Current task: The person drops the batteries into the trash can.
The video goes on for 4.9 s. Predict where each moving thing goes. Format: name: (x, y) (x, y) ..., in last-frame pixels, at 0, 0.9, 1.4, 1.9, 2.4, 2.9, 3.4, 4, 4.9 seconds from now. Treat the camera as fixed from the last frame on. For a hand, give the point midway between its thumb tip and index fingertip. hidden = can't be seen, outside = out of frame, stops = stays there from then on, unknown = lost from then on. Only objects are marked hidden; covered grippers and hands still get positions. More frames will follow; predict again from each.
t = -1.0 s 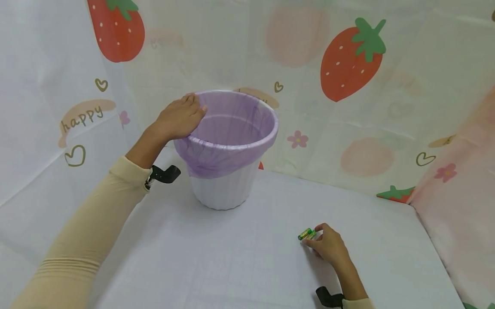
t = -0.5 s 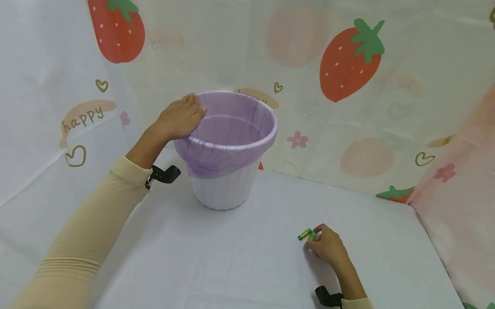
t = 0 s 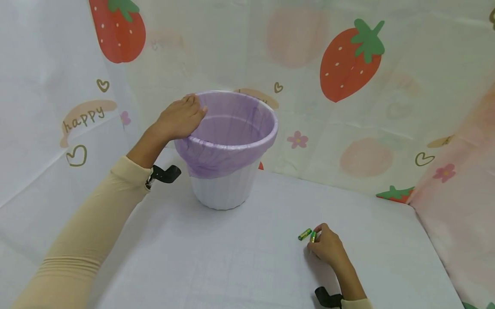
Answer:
green and yellow battery: (313, 237) (315, 237) (319, 227) (318, 214) (319, 195) (313, 179) (308, 164) (293, 140) (261, 117)
right hand: (305, 233) (306, 233) (309, 225) (310, 212) (309, 194) (305, 178) (299, 164) (286, 142) (256, 122)

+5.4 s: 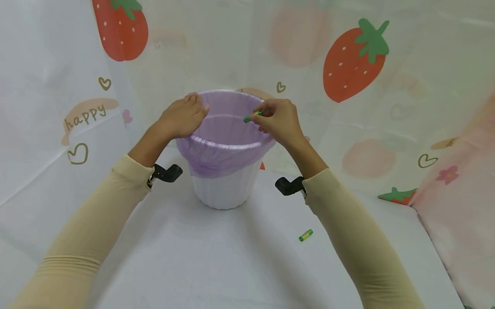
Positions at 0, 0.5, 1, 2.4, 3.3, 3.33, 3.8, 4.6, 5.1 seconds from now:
right hand: (248, 120) (245, 123) (245, 118) (274, 150) (297, 202) (298, 204) (305, 218) (302, 236) (303, 234)

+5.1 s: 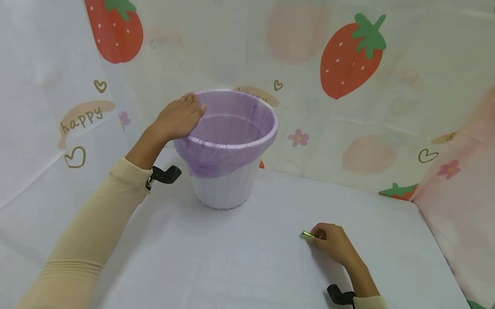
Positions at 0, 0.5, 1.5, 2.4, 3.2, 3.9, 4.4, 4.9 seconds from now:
green and yellow battery: (309, 235) (309, 229) (312, 207) (295, 167) (274, 134) (253, 120) (245, 118) hidden
right hand: (303, 232) (302, 224) (303, 203) (289, 167) (269, 136) (249, 122) (241, 121) (244, 126)

